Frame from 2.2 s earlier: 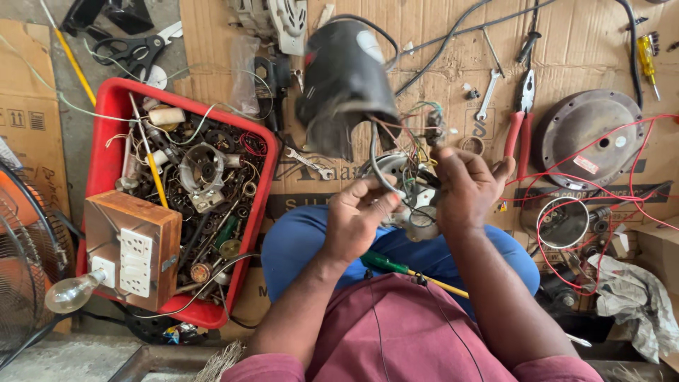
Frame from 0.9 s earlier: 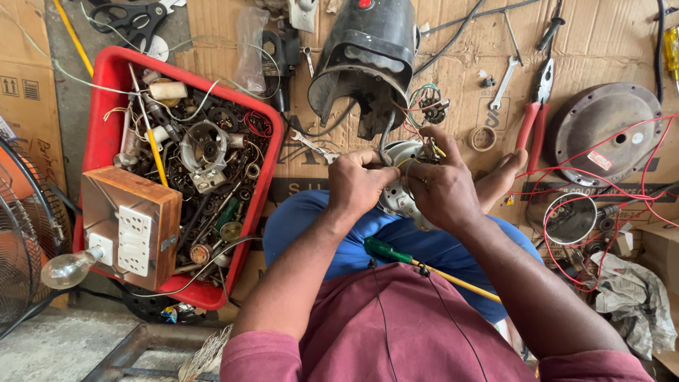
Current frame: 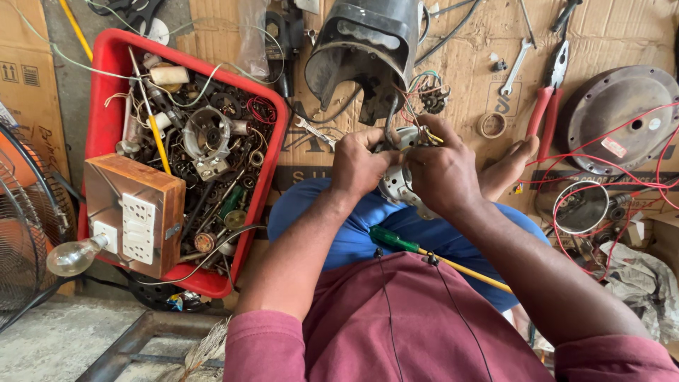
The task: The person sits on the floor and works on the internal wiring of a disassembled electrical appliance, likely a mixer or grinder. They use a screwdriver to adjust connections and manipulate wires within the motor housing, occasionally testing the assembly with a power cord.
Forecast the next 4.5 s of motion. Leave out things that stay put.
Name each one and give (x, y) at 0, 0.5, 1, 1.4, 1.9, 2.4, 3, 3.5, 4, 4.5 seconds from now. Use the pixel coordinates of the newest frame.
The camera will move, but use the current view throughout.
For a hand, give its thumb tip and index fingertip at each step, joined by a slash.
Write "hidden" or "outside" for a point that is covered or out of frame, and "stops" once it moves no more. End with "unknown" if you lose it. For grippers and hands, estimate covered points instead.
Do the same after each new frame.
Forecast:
black plastic motor housing: (363, 48) (365, 49) (375, 48) (379, 33) (379, 30) (366, 35) (359, 45) (355, 41) stops
silver motor assembly with wires: (405, 170) (408, 171) (433, 181) (426, 171) (425, 166) (420, 163) (406, 160) (402, 153) stops
grey power cord: (389, 122) (390, 121) (396, 129) (372, 136) (371, 132) (369, 124) (374, 123) stops
left hand: (402, 156)/(398, 143) (402, 158)/(400, 148) (412, 164)/(406, 156) (399, 169)/(395, 158) (397, 166)/(391, 154) (396, 159)/(387, 151) stops
right hand: (409, 163)/(405, 156) (412, 160)/(409, 155) (497, 142)/(490, 133) (466, 148)/(462, 142) (436, 139)/(442, 135) (492, 161)/(490, 148) (405, 168)/(400, 164) (403, 158)/(413, 163) (404, 160)/(403, 162) (404, 161)/(407, 158)

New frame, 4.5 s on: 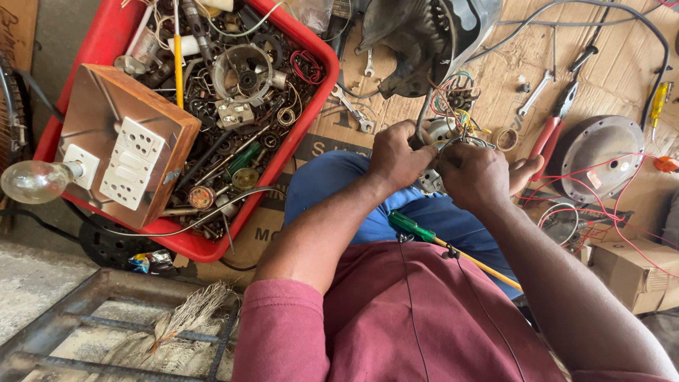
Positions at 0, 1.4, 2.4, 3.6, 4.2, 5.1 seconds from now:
black plastic motor housing: (430, 30) (439, 36) (446, 27) (467, 30) (452, 17) (456, 16)
silver motor assembly with wires: (440, 154) (443, 153) (452, 153) (463, 174) (456, 167) (456, 166)
long green-handled yellow screwdriver: (467, 257) (467, 257) (467, 257) (473, 285) outside (595, 259)
left hand: (434, 147)/(427, 143) (439, 146)/(430, 142) (439, 155)/(434, 144) (438, 162)/(438, 145) (434, 155)/(433, 135) (433, 153)/(427, 142)
right hand: (439, 160)/(439, 159) (440, 159)/(443, 165) (448, 166)/(448, 169) (411, 239)/(412, 237) (597, 275)/(614, 238) (652, 314)/outside

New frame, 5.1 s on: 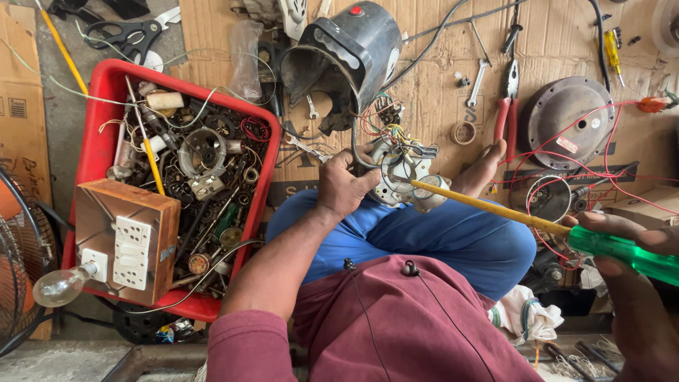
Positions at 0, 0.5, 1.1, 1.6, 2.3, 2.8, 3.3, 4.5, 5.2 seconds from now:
black plastic motor housing: (345, 58) (342, 61) (342, 59) (342, 60) (324, 62) (323, 65) (321, 63) (325, 68) (332, 70)
silver motor assembly with wires: (403, 175) (402, 175) (400, 173) (401, 173) (399, 159) (397, 159) (392, 162) (397, 166) (393, 175)
long green-handled yellow screwdriver: (536, 222) (531, 218) (529, 218) (530, 217) (521, 208) (516, 176) (507, 151) (497, 121) (493, 201)
grey power cord: (354, 140) (355, 140) (354, 138) (355, 139) (346, 128) (343, 130) (338, 132) (337, 138) (340, 149)
left hand: (378, 172)/(370, 164) (377, 173)/(371, 165) (378, 172)/(370, 164) (378, 172)/(370, 164) (374, 155)/(365, 148) (370, 156)/(363, 147) (369, 157)/(360, 149) (366, 162)/(359, 156) (365, 177)/(359, 169)
right hand: (602, 257)/(631, 225) (600, 256)/(628, 233) (598, 253)/(628, 228) (597, 252)/(614, 227) (582, 243)/(595, 225) (590, 204)/(605, 183) (585, 167)/(601, 141) (577, 104)/(592, 73) (581, 207)/(597, 176)

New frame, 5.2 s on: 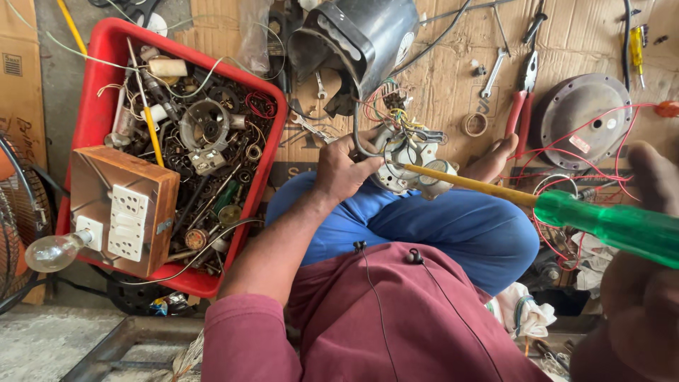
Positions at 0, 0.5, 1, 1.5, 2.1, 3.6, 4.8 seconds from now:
black plastic motor housing: (355, 42) (344, 47) (344, 49) (343, 50) (337, 49) (340, 50) (358, 37)
silver motor assembly with wires: (408, 161) (412, 158) (409, 160) (409, 157) (407, 155) (405, 157) (422, 146)
long green-handled yellow screwdriver: (525, 198) (531, 195) (534, 195) (538, 193) (537, 193) (535, 181) (581, 153)
right hand: (624, 213)/(647, 181) (624, 229)/(645, 198) (628, 241)/(649, 205) (630, 237)/(651, 201) (625, 236)/(644, 197) (621, 217)/(635, 173) (551, 86)/(549, 76)

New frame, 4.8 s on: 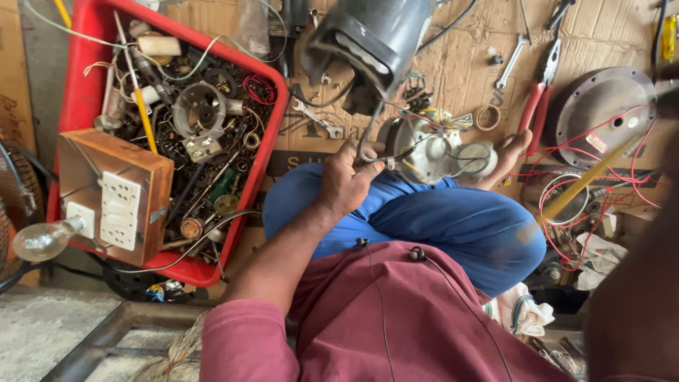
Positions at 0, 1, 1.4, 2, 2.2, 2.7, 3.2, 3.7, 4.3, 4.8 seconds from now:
black plastic motor housing: (371, 40) (451, 23) (460, 25) stops
silver motor assembly with wires: (435, 151) (447, 156) (447, 157) (443, 147) stops
long green-handled yellow screwdriver: (605, 164) (509, 228) (513, 241) (487, 265) stops
grey power cord: (366, 134) (429, 120) (423, 122) (418, 111) (414, 113) (414, 112) (410, 115) (403, 119) (407, 117) (400, 117)
left hand: (382, 163)/(377, 156) (447, 158)/(445, 148) (441, 161)/(441, 150) (437, 148)/(431, 142) (435, 149)/(428, 144) (437, 148)/(429, 144) (434, 150)/(428, 144) (419, 151)/(427, 133) (422, 149)/(427, 137) (428, 141)/(419, 139)
right hand: (576, 92)/(575, 81) (469, 154)/(467, 149) (469, 168)/(470, 152) (449, 193)/(451, 182) (433, 165)/(443, 155) (436, 164)/(442, 156) (436, 161)/(441, 152) (428, 158)/(429, 148) stops

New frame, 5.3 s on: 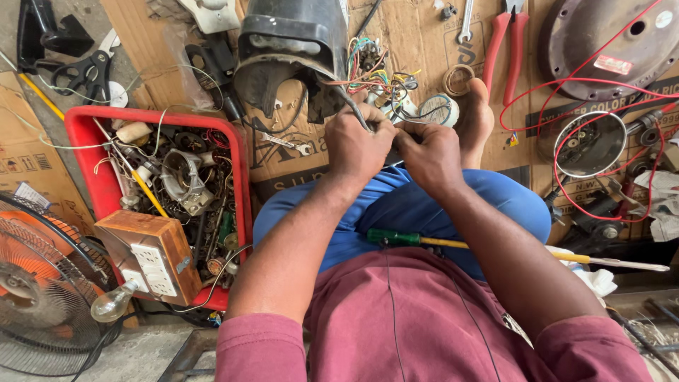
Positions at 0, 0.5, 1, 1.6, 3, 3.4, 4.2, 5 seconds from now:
long green-handled yellow screwdriver: (469, 245) (469, 245) (469, 245) (507, 255) (638, 60) (635, 29) (627, 31) (634, 57)
right hand: (395, 133)/(393, 131) (401, 135)/(399, 132) (416, 156)/(414, 153) (416, 246)/(409, 232) outside outside outside outside

